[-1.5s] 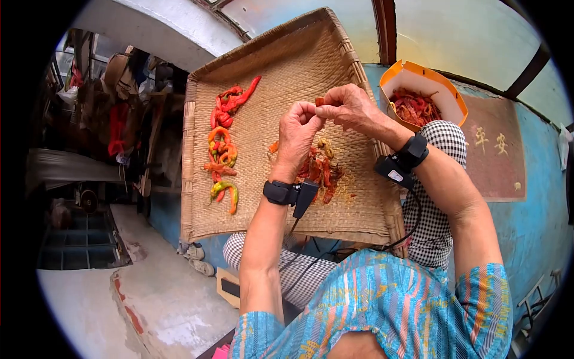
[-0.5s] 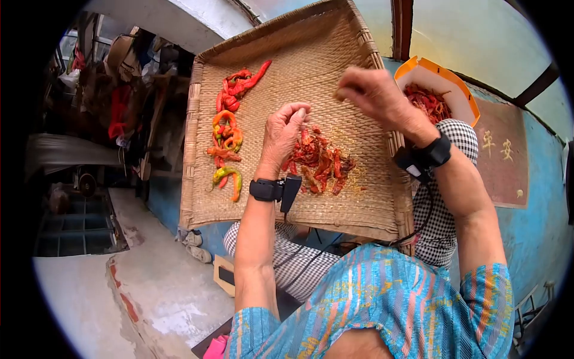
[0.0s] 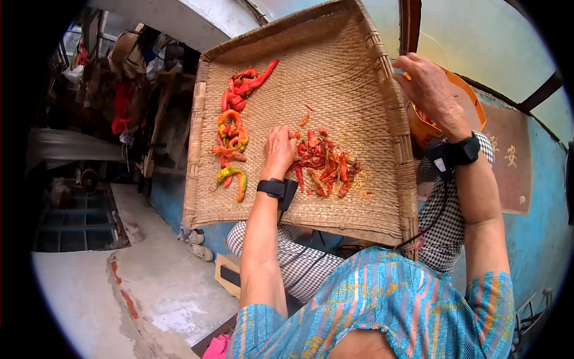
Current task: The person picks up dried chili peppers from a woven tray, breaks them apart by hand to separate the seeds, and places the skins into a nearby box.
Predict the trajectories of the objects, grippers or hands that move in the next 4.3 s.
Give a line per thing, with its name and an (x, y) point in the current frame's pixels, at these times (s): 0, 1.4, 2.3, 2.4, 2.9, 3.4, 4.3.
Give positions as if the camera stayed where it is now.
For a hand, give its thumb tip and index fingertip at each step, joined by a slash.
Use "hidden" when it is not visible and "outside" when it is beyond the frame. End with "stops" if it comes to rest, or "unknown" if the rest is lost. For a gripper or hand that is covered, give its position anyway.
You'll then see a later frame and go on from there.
yellowish dried chili piece: (293, 136) (303, 121) hidden hidden hidden hidden hidden
brownish dried chili piece: hidden hidden (329, 129) (333, 129) (406, 56) hidden hidden
orange-red dried chili: hidden (341, 154) (341, 154) (341, 154) (338, 149) (340, 142) (413, 56)
left hand: (292, 136)/(288, 134) (307, 130)/(306, 126) (325, 138)/(321, 123) (331, 136)/(327, 120) (338, 158)/(331, 148) (332, 143)/(333, 135) (307, 148)/(307, 138)
right hand: (399, 70)/(400, 65) (336, 127)/(329, 114) (356, 96)/(352, 78) (336, 122)/(335, 104) (409, 50)/(412, 48) (370, 82)/(374, 80) (416, 57)/(421, 56)

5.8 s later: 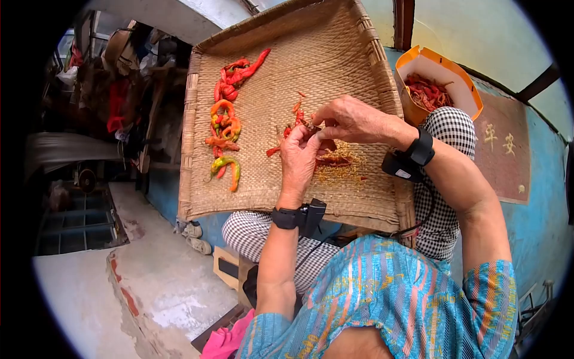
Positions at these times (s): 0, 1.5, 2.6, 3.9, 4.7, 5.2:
dark red dried chili: (332, 161) (395, 35) hidden hidden hidden hidden
dried red chili piece: hidden (317, 169) (421, 53) hidden hidden hidden
slender dried red chili: (273, 152) (273, 152) (273, 152) (276, 146) (345, 48) hidden
curved dried red chili: (300, 117) (300, 117) (300, 117) (300, 117) (302, 122) (304, 127)
left hand: (321, 129)/(322, 127) (324, 171)/(313, 171) (309, 147)/(302, 135) (271, 146)/(270, 145) (300, 128)/(291, 113) (294, 132)/(292, 129)
right hand: (323, 131)/(320, 121) (406, 41)/(406, 34) (422, 48)/(425, 41) (362, 73)/(357, 63) (369, 49)/(368, 45) (319, 110)/(321, 102)

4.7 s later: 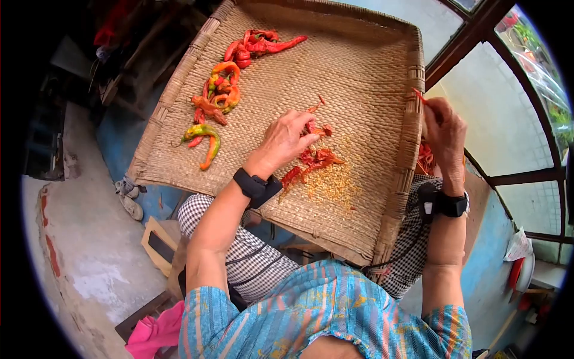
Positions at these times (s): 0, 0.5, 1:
left hand: (315, 135)/(312, 115) (303, 135)/(302, 131) (311, 127)/(308, 124)
right hand: (426, 103)/(427, 100) (347, 129)/(351, 121) (329, 126)/(332, 123)

